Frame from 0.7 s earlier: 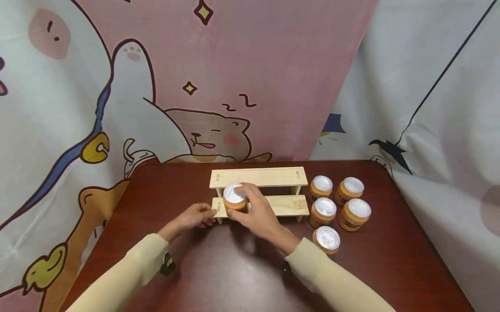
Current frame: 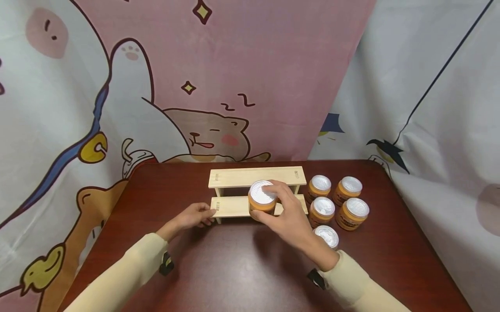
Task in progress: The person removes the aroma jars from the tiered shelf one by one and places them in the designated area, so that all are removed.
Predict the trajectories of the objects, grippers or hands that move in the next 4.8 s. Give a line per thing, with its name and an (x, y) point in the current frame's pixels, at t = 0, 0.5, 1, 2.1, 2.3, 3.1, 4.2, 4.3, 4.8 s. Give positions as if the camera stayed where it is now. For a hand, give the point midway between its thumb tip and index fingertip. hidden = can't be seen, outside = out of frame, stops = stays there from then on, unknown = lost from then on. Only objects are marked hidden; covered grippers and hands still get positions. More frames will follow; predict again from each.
orange aroma jar with silver lid: (263, 198) (282, 201) (310, 205) (356, 217) (358, 217) (364, 218) (370, 225) stops
right hand: (263, 202) (284, 204) (312, 208) (360, 220) (362, 219) (369, 220) (374, 223) stops

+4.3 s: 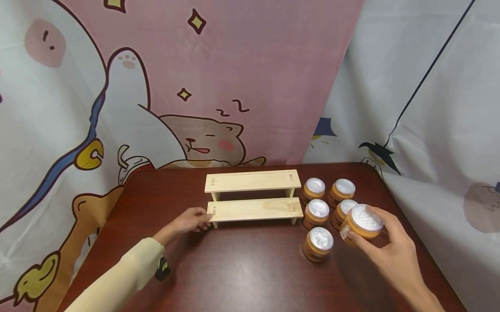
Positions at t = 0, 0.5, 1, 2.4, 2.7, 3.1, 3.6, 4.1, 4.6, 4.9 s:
orange aroma jar with silver lid: (362, 224) (361, 227) (360, 228) (358, 234) (358, 234) (357, 238) (361, 239) stops
right hand: (366, 223) (364, 225) (362, 225) (362, 231) (363, 233) (361, 236) (366, 237) (368, 237) (366, 238) (365, 239)

